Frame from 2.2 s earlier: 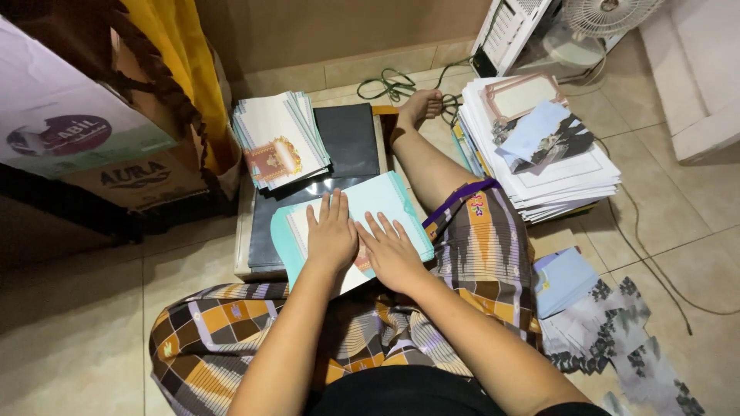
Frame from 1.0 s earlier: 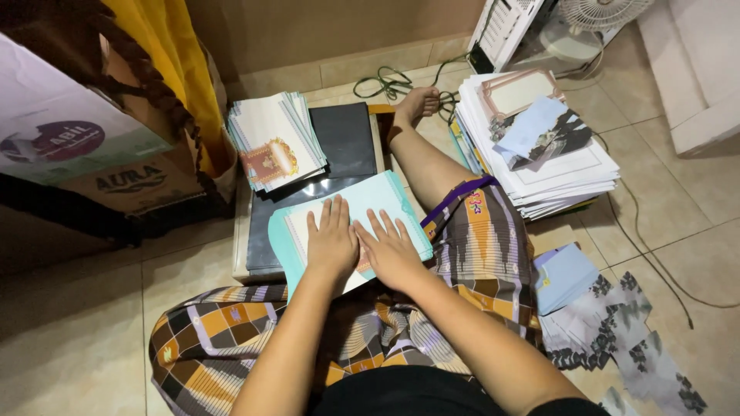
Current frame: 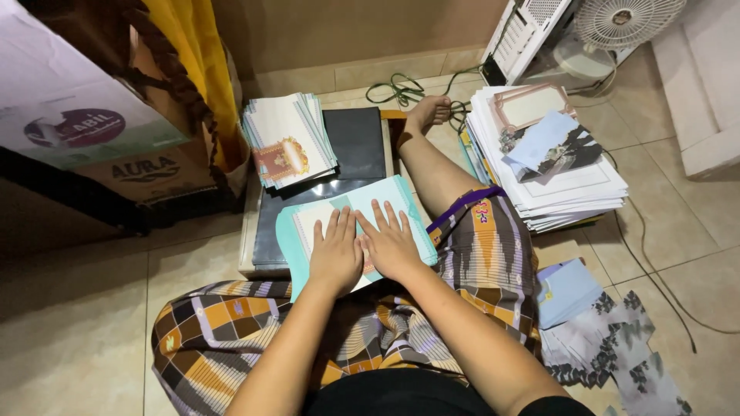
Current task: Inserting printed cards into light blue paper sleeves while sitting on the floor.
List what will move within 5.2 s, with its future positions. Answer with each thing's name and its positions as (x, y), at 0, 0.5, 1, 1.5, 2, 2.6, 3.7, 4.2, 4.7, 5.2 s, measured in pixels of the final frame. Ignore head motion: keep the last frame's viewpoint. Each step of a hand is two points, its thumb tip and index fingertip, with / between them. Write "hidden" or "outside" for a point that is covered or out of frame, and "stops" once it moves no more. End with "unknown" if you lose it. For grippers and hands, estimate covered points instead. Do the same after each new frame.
left hand: (357, 241)/(352, 215) (352, 241)/(349, 215) (355, 237)/(349, 210) (332, 230)/(340, 223) (340, 233)/(348, 231) (347, 235)/(362, 231) (349, 227)/(346, 202) (346, 220)/(344, 196) (344, 222)/(338, 198) (349, 218)/(345, 194)
right hand: (368, 235)/(356, 214) (365, 234)/(353, 210) (364, 234)/(354, 212) (346, 266)/(360, 232) (379, 248)/(368, 229) (381, 257)/(369, 215) (376, 252)/(358, 228) (372, 249)/(354, 227) (370, 249)/(353, 227) (370, 250)/(362, 226)

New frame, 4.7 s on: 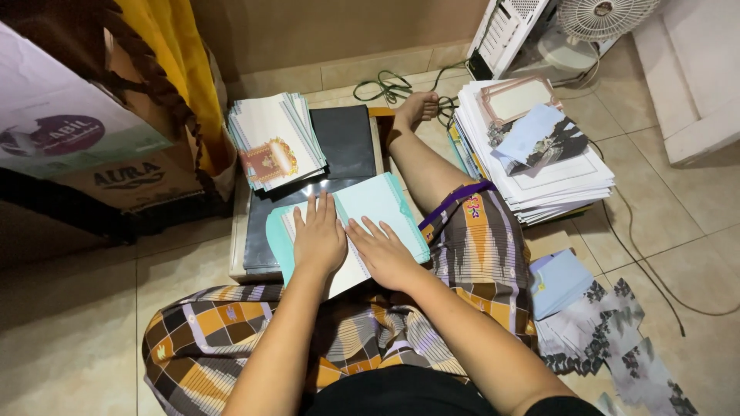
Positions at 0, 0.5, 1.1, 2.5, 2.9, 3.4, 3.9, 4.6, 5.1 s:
bunch of teal and cream printed cards: (330, 245) (329, 244) (328, 243) (323, 243) (320, 247) (283, 176) (284, 116) (270, 136) (270, 136)
left hand: (337, 222)/(331, 198) (342, 218)/(337, 195) (338, 220)/(331, 197) (337, 234)/(326, 209) (372, 271)/(354, 253) (256, 230)/(244, 168) (281, 160)/(274, 128) (353, 225)/(358, 219) (336, 207)/(354, 216)
right hand: (363, 249)/(346, 227) (363, 250)/(355, 226) (363, 242)/(354, 219) (359, 248)/(342, 228) (383, 216)/(371, 207) (382, 217)/(369, 213) (391, 202)/(386, 192) (384, 220)/(402, 203) (353, 238)/(348, 205)

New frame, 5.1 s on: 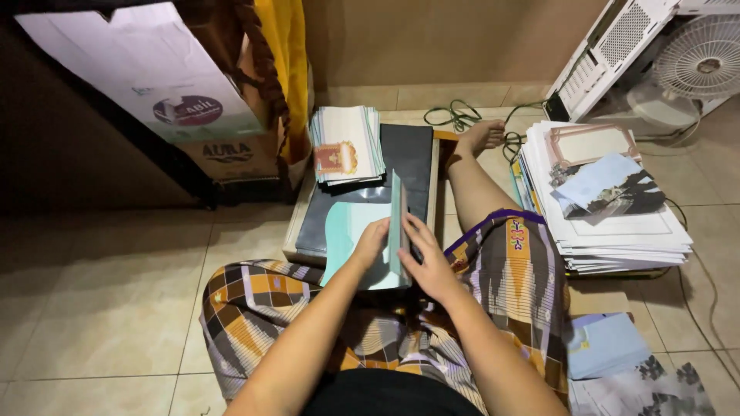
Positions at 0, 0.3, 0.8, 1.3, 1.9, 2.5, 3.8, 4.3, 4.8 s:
bunch of teal and cream printed cards: (394, 231) (388, 233) (417, 240) (379, 246) (371, 240) (380, 251) stops
left hand: (387, 216)/(402, 228) (387, 218)/(390, 223) (404, 236)/(399, 241) (346, 210)/(359, 203) (385, 218)/(383, 197) (391, 230)/(387, 207) stops
right hand: (398, 248)/(399, 216) (385, 260)/(391, 223) (471, 219)/(462, 214) (393, 265)/(399, 232) (404, 273)/(395, 244) (409, 272)/(403, 246) (407, 262)/(401, 238) (402, 228)/(396, 207) (411, 279)/(411, 258)

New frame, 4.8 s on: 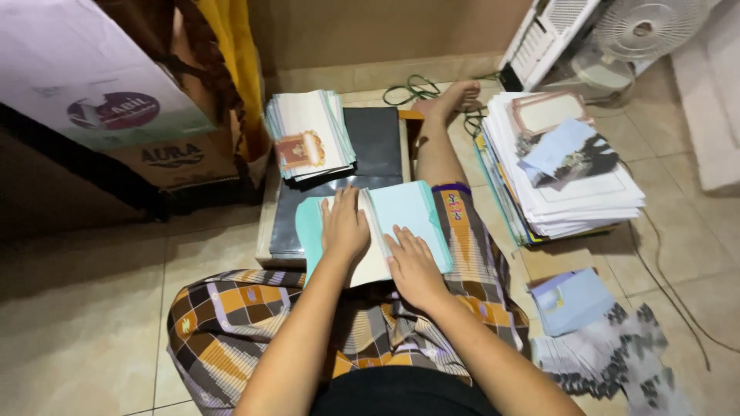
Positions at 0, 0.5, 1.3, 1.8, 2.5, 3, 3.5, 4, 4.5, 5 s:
bunch of teal and cream printed cards: (356, 237) (341, 228) (355, 236) (349, 234) (352, 231) (358, 235) (359, 238) (358, 231) (357, 236) (358, 237)
left hand: (361, 213)/(356, 191) (378, 248)/(391, 200) (358, 223)/(350, 192) (365, 219)/(364, 197) (361, 213)/(355, 188) (368, 215)/(363, 192) (373, 229)/(369, 205) (376, 226)/(372, 200) (369, 213)/(365, 189) (369, 209)/(366, 186)
right hand: (390, 258)/(387, 237) (395, 254)/(395, 250) (385, 250)/(383, 234) (399, 254)/(374, 227) (395, 243)/(381, 218) (385, 229)/(373, 207) (385, 226)/(374, 202) (386, 222)/(377, 197) (394, 246)/(383, 223) (392, 245)/(381, 223)

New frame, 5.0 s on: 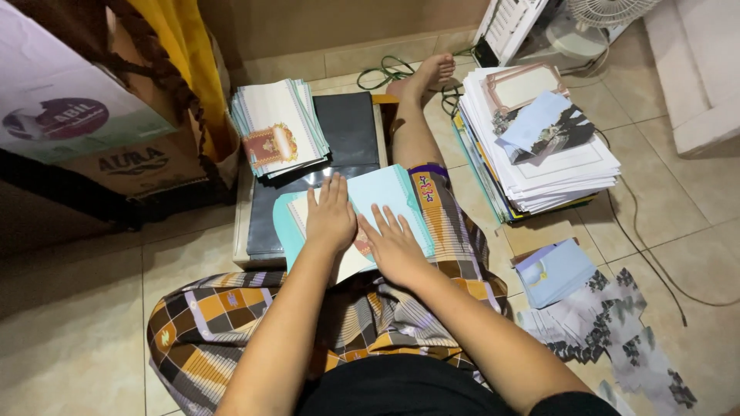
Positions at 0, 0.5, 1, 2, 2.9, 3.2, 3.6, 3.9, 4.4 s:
left hand: (348, 204)/(343, 181) (350, 227)/(348, 203) (336, 219)/(342, 219) (355, 223)/(360, 219) (344, 213)/(335, 190) stops
right hand: (371, 239)/(360, 218) (363, 222)/(354, 199) (373, 252)/(365, 218) (381, 234)/(375, 201) (379, 245)/(359, 221) (368, 224)/(344, 201) (376, 242)/(354, 219) (357, 212)/(340, 191) (367, 228)/(349, 208)

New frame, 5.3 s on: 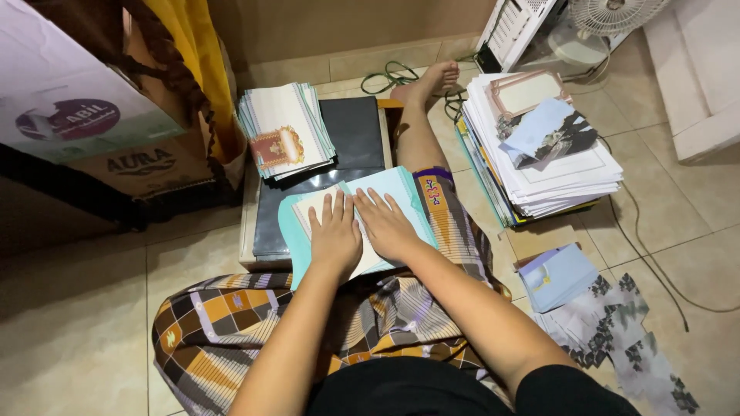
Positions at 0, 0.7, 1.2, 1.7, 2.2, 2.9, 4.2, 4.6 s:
bunch of teal and cream printed cards: (340, 233) (339, 231) (338, 234) (339, 232) (336, 232) (327, 242) (303, 122) (303, 122)
left hand: (355, 223)/(350, 199) (350, 218)/(343, 194) (348, 218)/(337, 195) (344, 215)/(332, 192) (341, 214)/(328, 192) (379, 268)/(360, 250) (369, 224)/(367, 205) (369, 224)/(370, 224)
right hand: (366, 220)/(353, 197) (362, 213)/(347, 191) (358, 216)/(340, 195) (373, 229)/(350, 210) (368, 224)/(347, 202) (386, 226)/(370, 222) (412, 216)/(412, 197) (412, 229)/(413, 201)

